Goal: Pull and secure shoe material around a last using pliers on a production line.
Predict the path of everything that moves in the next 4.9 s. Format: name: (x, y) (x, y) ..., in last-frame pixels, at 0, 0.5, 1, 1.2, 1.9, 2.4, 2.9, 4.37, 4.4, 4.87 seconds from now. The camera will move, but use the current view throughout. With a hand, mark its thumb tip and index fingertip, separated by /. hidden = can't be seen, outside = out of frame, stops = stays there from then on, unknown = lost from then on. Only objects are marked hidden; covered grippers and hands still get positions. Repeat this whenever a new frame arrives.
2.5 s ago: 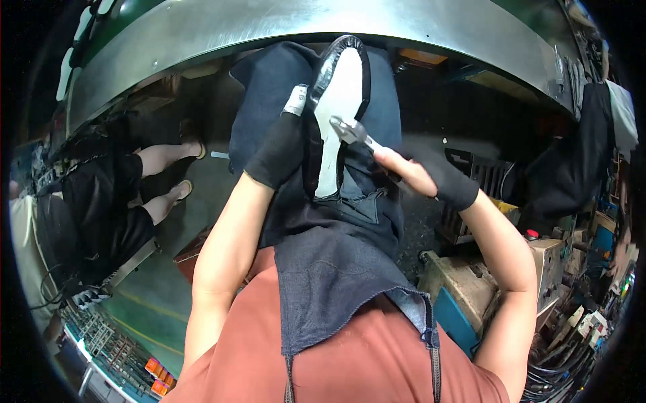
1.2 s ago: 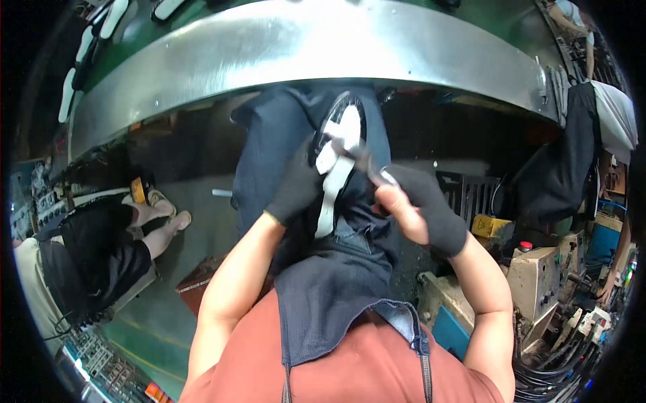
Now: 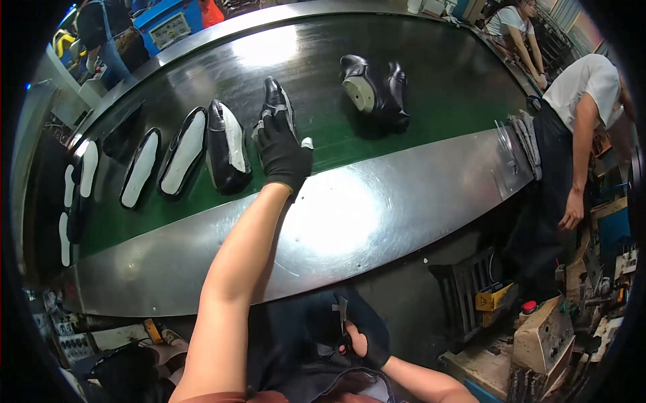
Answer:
metal lasting pliers: (343, 317) (352, 328) (352, 365) (337, 380) (320, 387) outside outside (341, 356) (330, 362) (341, 375)
black shoe on last with white insole: (277, 116) (264, 166) (282, 390) (291, 377) (285, 401) outside outside (309, 354) (308, 354) (308, 345)
left hand: (306, 140)/(277, 110) (254, 221)/(251, 198) (285, 387)/(268, 361) (287, 363)/(279, 338) (241, 390)/(295, 377) outside (273, 381)/(299, 363) (306, 344)/(279, 323) (304, 344)/(277, 322) (291, 368)/(302, 358)
right hand: (348, 323)/(336, 334) (356, 324)/(344, 342) (353, 374)/(346, 373) (342, 389)/(338, 395) (316, 401)/(317, 396) outside outside (348, 371)/(369, 354) (342, 375)/(362, 358) (346, 384)/(353, 383)

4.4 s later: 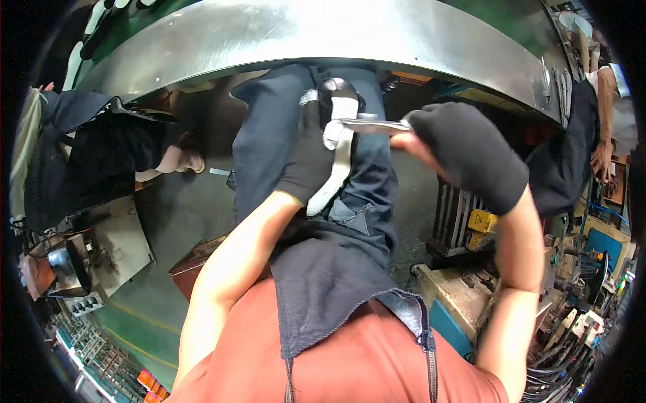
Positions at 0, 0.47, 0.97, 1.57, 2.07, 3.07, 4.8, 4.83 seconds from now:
metal lasting pliers: (384, 127) (359, 195) (369, 187) (392, 197) (351, 170) (362, 158) (383, 161) (387, 167)
black shoe on last with white insole: (336, 146) (332, 146) (339, 148) (356, 130) (343, 132) (343, 132) (336, 139) (334, 139)
left hand: (339, 126)/(315, 97) (303, 169)/(316, 166) (332, 213)/(316, 168) (347, 162)/(317, 122) (315, 164)/(319, 141) (309, 116)/(336, 128) (346, 162)/(330, 114) (344, 160)/(330, 118)
right hand: (398, 144)/(420, 137) (366, 206)/(367, 215) (364, 202)/(370, 205) (392, 215)/(396, 227) (360, 180)/(379, 171) (373, 165)/(371, 175) (389, 177)/(379, 194) (391, 180)/(378, 200)

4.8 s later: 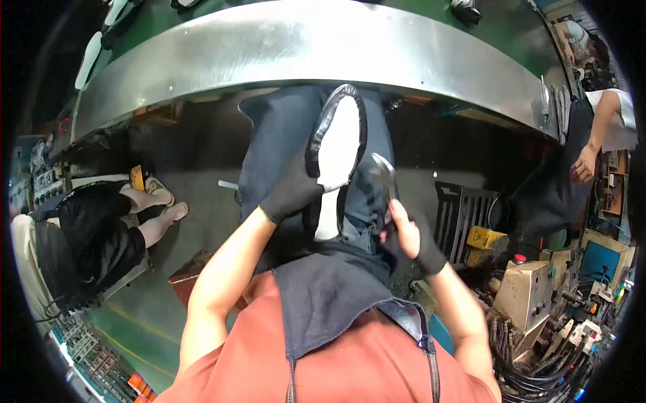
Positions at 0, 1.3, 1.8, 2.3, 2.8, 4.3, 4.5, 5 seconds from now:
metal lasting pliers: (387, 187) (363, 172) (374, 189) (352, 181) (322, 200) (351, 171) (357, 169) (349, 168)
black shoe on last with white insole: (335, 161) outside outside outside outside hidden hidden hidden
black shoe on last with white insole: hidden outside (271, 165) (325, 164) (319, 174) (338, 171) (333, 171) (330, 175)
left hand: (345, 182)/(332, 140) outside (243, 156)/(236, 110) (311, 77)/(349, 110) (273, 131)/(332, 145) (342, 197)/(308, 156) (332, 176)/(320, 151) (328, 184)/(305, 146)
right hand: (390, 201)/(378, 220) (368, 169)/(353, 191) (378, 190)/(366, 205) (360, 199)/(342, 210) (319, 227)/(320, 226) (357, 184)/(381, 188) (365, 184)/(380, 183) (365, 191)/(378, 191)

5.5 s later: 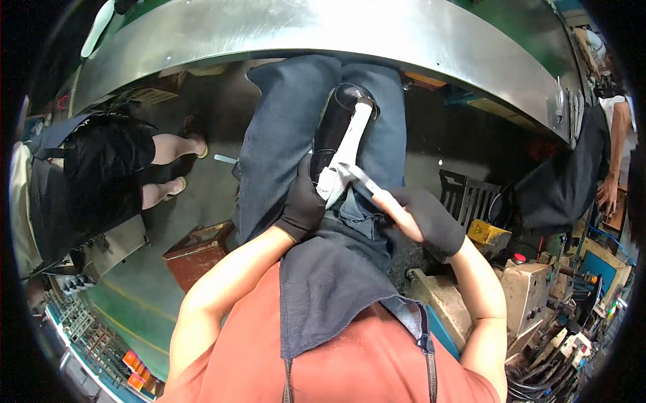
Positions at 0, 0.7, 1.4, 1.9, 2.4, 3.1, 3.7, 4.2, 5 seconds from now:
metal lasting pliers: (368, 185) (430, 189) (363, 178) (340, 210) (365, 167) (371, 155) (391, 186) (382, 156) (382, 167)
black shoe on last with white insole: (341, 143) (278, 165) (349, 140) (338, 133) (348, 144) (346, 145) (348, 149) (350, 151) (353, 154)
left hand: (328, 169)/(325, 158) (276, 154)/(263, 96) (340, 187)/(314, 145) (336, 156)/(311, 124) (339, 137)/(345, 143) (345, 183)/(344, 142) (344, 124)/(346, 119) (363, 186)/(350, 132) (366, 184)/(346, 135)
right hand: (376, 201)/(383, 209) (429, 202)/(418, 222) (373, 190)/(392, 180) (357, 225)/(378, 213) (375, 170)/(367, 193) (365, 186)/(381, 183) (400, 205)/(400, 219) (396, 173)/(396, 185) (386, 180)/(376, 208)

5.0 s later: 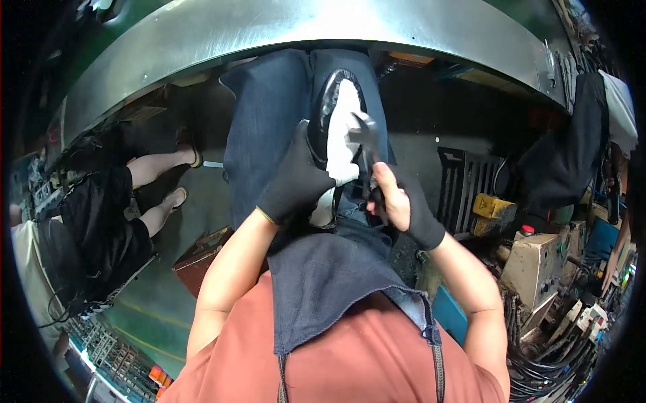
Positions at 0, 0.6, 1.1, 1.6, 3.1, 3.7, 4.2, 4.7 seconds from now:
metal lasting pliers: (369, 153) (368, 146) (361, 130) (371, 133) hidden (352, 123) (345, 141) (372, 121)
black shoe on last with white insole: (336, 144) outside outside outside hidden hidden hidden hidden
black shoe on last with white insole: hidden outside outside outside (300, 214) (318, 147) (323, 132) (318, 146)
left hand: (354, 173)/(328, 125) outside outside (241, 20)/outside (273, 151)/(320, 158) (309, 141)/(294, 108) (334, 155)/(296, 117) (313, 130)/(291, 100)
right hand: (374, 167)/(368, 197) (376, 149)/(351, 178) (369, 132)/(346, 154) (383, 133)/(353, 160) (333, 265)/(339, 243) (358, 117)/(354, 149) (348, 151)/(370, 151) (383, 145)/(412, 145)

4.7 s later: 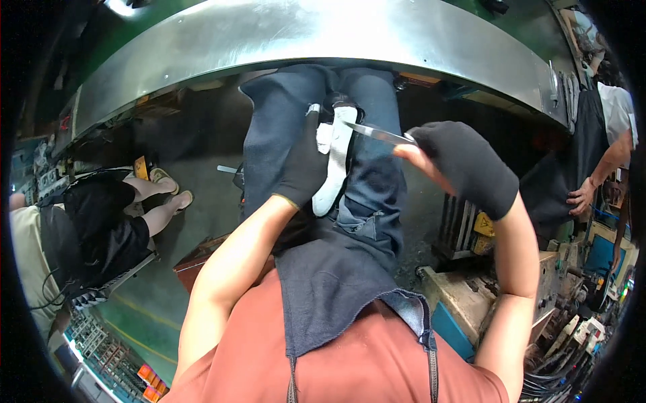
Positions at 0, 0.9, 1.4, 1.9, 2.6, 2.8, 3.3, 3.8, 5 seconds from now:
metal lasting pliers: (386, 136) (356, 183) (364, 170) (341, 196) (394, 179) (393, 179) (361, 173) (322, 238) (361, 180)
black shoe on last with white insole: (333, 156) (340, 158) (344, 155) (341, 151) (346, 145) (358, 150) (349, 136) (341, 137) (350, 141)
left hand: (329, 142)/(310, 112) (332, 195)/(329, 168) (341, 193)/(335, 164) (338, 209)/(330, 185) (344, 147)/(325, 108) (340, 180)/(323, 150) (332, 157)/(330, 141) (336, 142)/(330, 125) (328, 120)/(352, 128)
right hand: (395, 158)/(421, 160) (361, 193)/(365, 204) (365, 189)/(368, 199) (344, 211)/(353, 214) (401, 195)/(395, 215) (398, 194)/(397, 202) (372, 182)/(389, 173) (348, 233)/(367, 214) (371, 210)/(386, 207)

